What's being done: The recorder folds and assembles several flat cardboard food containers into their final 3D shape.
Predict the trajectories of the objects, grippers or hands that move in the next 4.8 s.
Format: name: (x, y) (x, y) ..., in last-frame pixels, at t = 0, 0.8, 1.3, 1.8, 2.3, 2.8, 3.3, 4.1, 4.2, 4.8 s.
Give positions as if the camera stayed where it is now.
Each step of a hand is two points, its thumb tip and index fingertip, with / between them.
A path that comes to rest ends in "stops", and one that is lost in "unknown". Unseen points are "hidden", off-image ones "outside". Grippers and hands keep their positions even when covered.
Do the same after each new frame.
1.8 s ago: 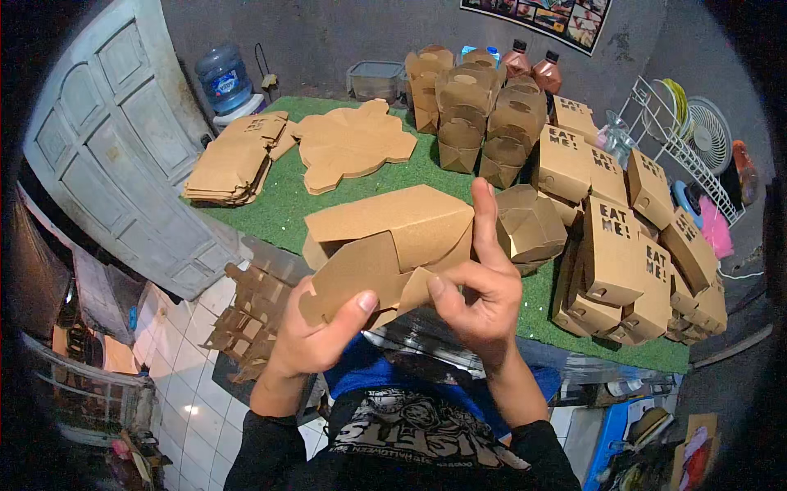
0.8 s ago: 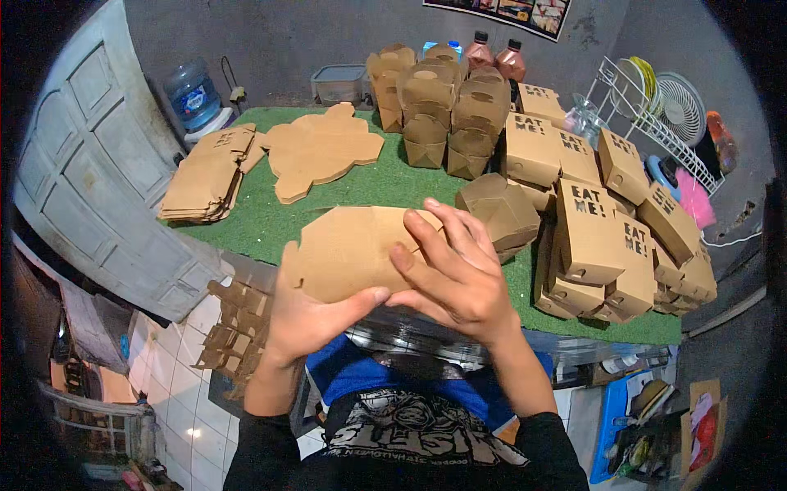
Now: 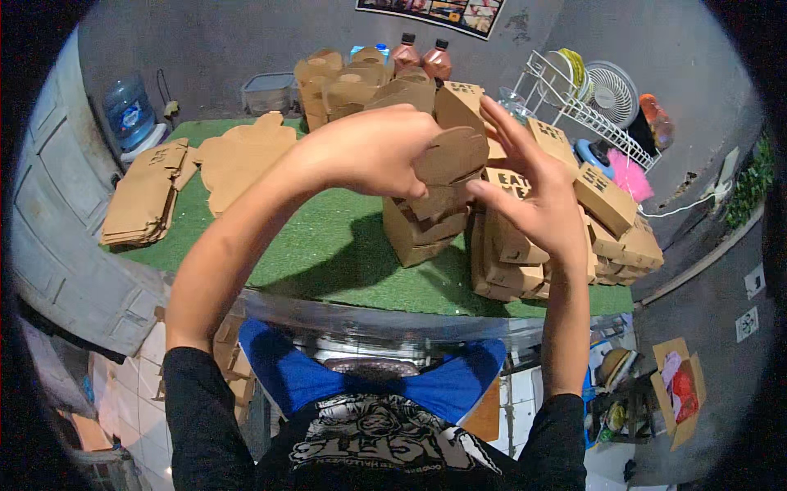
brown cardboard food container: (443, 172) (473, 151) (437, 179) (440, 201) (432, 198) (416, 198) (418, 199) (417, 200) (418, 200) (459, 194)
stack of nested cardboard containers: (422, 233) (422, 233) (417, 231) (425, 231) (419, 226) (405, 226) (408, 224) (407, 224) (408, 224) (449, 222)
left hand: (419, 191)/(427, 154) (421, 277)/(369, 185) (433, 260)/(378, 190) (433, 261)/(388, 186) (430, 256)/(383, 185) (304, 204)/(289, 168) (266, 188)/(257, 181) (259, 179)/(257, 175) stops
right hand: (477, 180)/(488, 104) (518, 150)/(515, 137) (473, 189)/(476, 175) (484, 226)/(467, 208) (481, 226)/(464, 200) (450, 220)/(446, 192) (451, 226)/(450, 199) (451, 225)/(447, 195) (451, 223)/(449, 196) (477, 224)/(484, 207)

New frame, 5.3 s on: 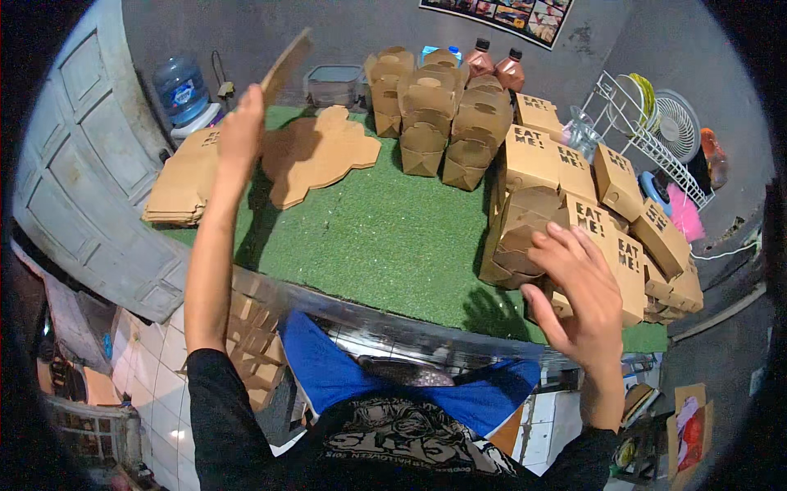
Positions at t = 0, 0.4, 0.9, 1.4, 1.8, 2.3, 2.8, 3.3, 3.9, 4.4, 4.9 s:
bunch of flat cardboard blanks: (280, 71) (247, 163) (327, 224) stops
brown cardboard food container: hidden hidden (327, 224) (325, 221) (301, 205) (341, 198) (318, 260) (288, 234) (315, 243) (312, 256) (305, 270)
left hand: (249, 111)/(253, 91) (188, 203)/(195, 200) (238, 251)/(248, 253) (232, 298)/(230, 286) (237, 280)/(226, 262) (254, 230)/(258, 200) (264, 252)/(272, 232) (250, 253)/(256, 198) (334, 313)/(290, 204) (333, 323)/(292, 240) (351, 341)/(303, 240)
right hand: (533, 288)/(539, 253) (476, 347)/(476, 326) (351, 287)/(345, 248) (356, 273)/(344, 257) (363, 216)/(367, 212) (412, 142)/(408, 125) (317, 265)/(304, 216) (319, 309)/(327, 286) (370, 239)/(390, 264) (381, 227)/(379, 166) (374, 290)/(363, 238)

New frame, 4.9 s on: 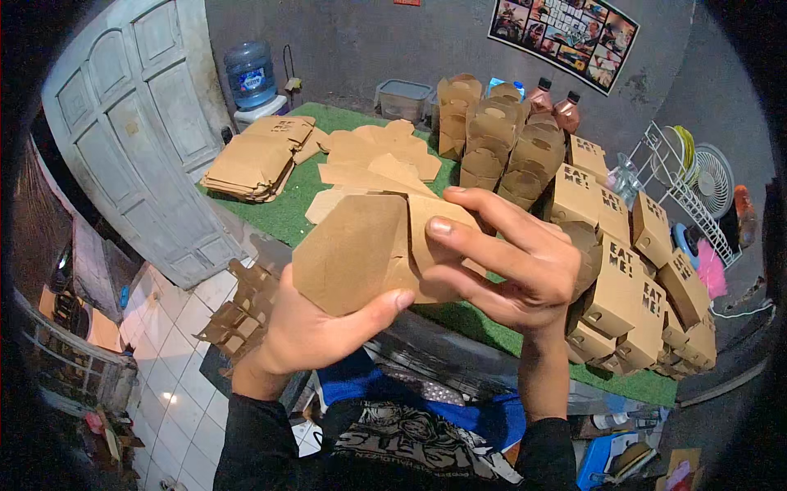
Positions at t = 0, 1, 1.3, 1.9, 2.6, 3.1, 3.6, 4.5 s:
brown cardboard food container: (381, 243) (390, 258) (353, 253) (385, 256) (400, 259) (397, 252) (397, 264) (397, 276)
left hand: (403, 315)/(381, 220) (444, 282)/(468, 248) (465, 314)/(489, 277) (460, 312)/(477, 261) (451, 253)/(461, 198) (339, 281)/(368, 231) (388, 293)/(387, 229) (406, 306)/(404, 251)
right hand: (436, 272)/(441, 221) (456, 274)/(463, 228) (412, 284)/(431, 207) (417, 321)/(478, 263) (458, 323)/(525, 200) (458, 325)/(494, 222) (446, 266)/(456, 202) (451, 290)/(445, 250)

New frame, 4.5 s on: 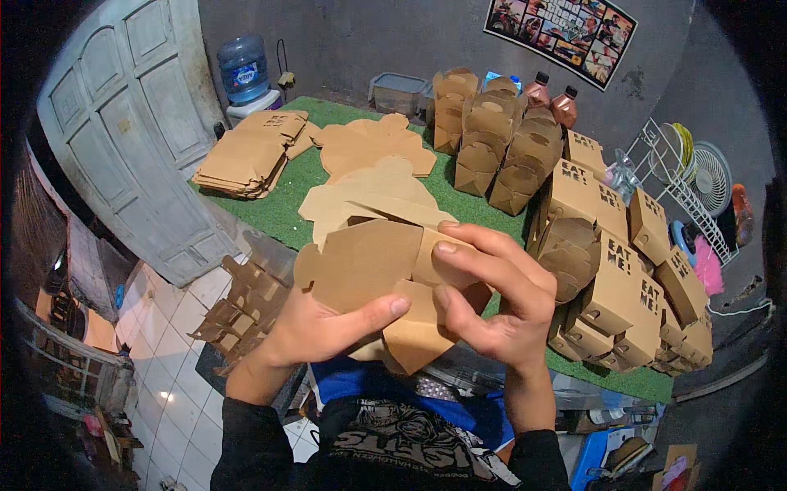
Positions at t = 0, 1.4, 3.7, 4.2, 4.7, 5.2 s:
stack of nested cardboard containers: (566, 273) (566, 273) (566, 273) (566, 273) (544, 272) (551, 272)
brown cardboard food container: (393, 276) (424, 247) (630, 217) (588, 225) (583, 226) (581, 234)
left hand: (402, 306)/(399, 250) (428, 306)/(425, 262) (546, 282)/(558, 243) (533, 277)/(544, 264) (529, 275)/(537, 253) (534, 298)/(530, 230)
right hand: (448, 289)/(442, 249) (460, 271)/(493, 241) (663, 226)/(663, 231) (612, 248)/(619, 249) (598, 269)/(603, 258) (592, 282)/(596, 279)

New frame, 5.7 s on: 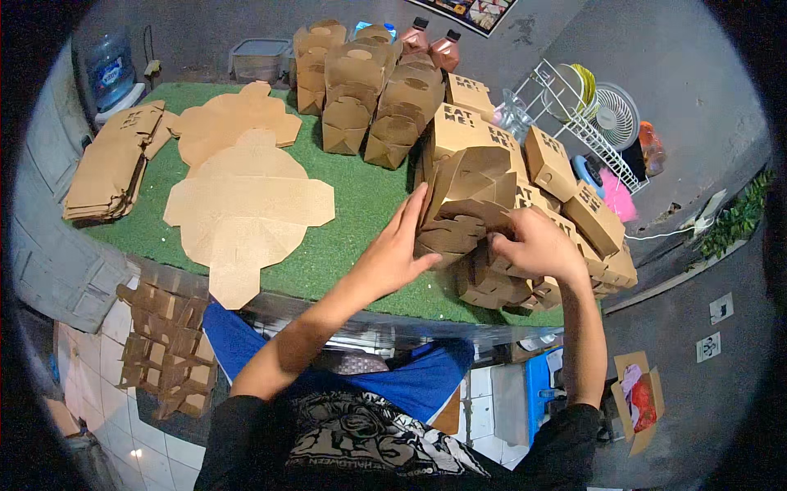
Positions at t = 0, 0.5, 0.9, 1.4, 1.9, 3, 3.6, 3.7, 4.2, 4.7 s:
stack of nested cardboard containers: (450, 236) (455, 233) (449, 233) (469, 234) stops
brown cardboard food container: (475, 191) (474, 190) (458, 191) (478, 187) stops
brown cardboard food container: (247, 209) (247, 209) (247, 209) (247, 209) (243, 203) (226, 301) (234, 216) (239, 206) (262, 221) (286, 226)
left hand: (440, 257)/(422, 184) (441, 269)/(415, 195) (436, 267)/(420, 197) (400, 270)/(386, 207) (275, 258)/(262, 238) (130, 200)/(179, 210) (214, 219)/(214, 176) (226, 223)/(228, 186) (297, 280)/(275, 223) (273, 280)/(254, 238)
right hand: (499, 239)/(503, 232) (507, 151)/(509, 129) (476, 175)/(471, 154) (554, 151)/(549, 130) (407, 326)/(394, 298) (246, 215)/(247, 189) (290, 319)/(265, 280) (290, 304)/(275, 269) (312, 238)/(314, 234) (313, 197)/(327, 143)

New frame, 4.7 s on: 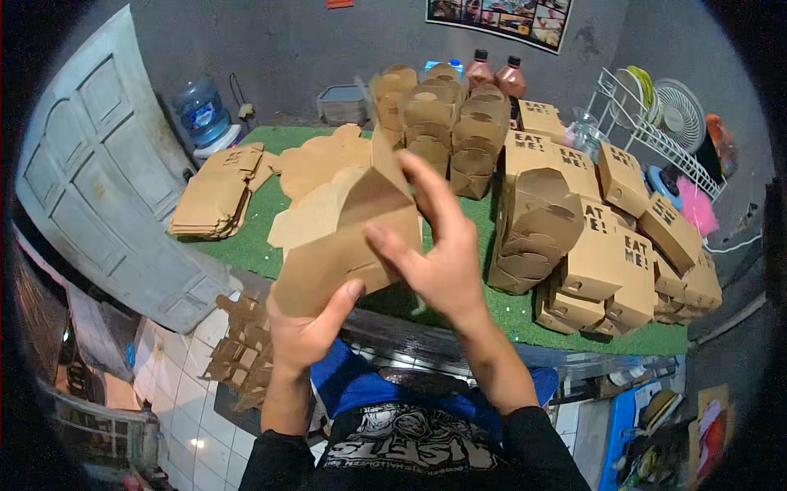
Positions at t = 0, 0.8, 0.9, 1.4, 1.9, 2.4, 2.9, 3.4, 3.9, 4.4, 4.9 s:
brown cardboard food container: (359, 239) (326, 269) (330, 271) (382, 255) (363, 258) (365, 248) (346, 256) (344, 260) (363, 249) (372, 263) (377, 268)
left hand: (353, 285)/(341, 251) (358, 304)/(342, 253) (358, 307)/(339, 252) (377, 331)/(381, 318) (342, 296)/(354, 251) (339, 325)/(363, 299) (360, 296)/(372, 267) (369, 306)/(372, 270) (386, 284)/(394, 251) (355, 263)/(370, 230) (365, 293)/(363, 253)
right hand: (385, 221)/(395, 179) (384, 279)/(373, 244) (388, 285)/(377, 254) (443, 244)/(440, 185) (398, 283)/(439, 197) (403, 214)/(386, 204) (402, 243)/(398, 212) (403, 255)/(406, 227) (413, 287)/(411, 246) (421, 296)/(423, 280) (425, 272)/(435, 274)

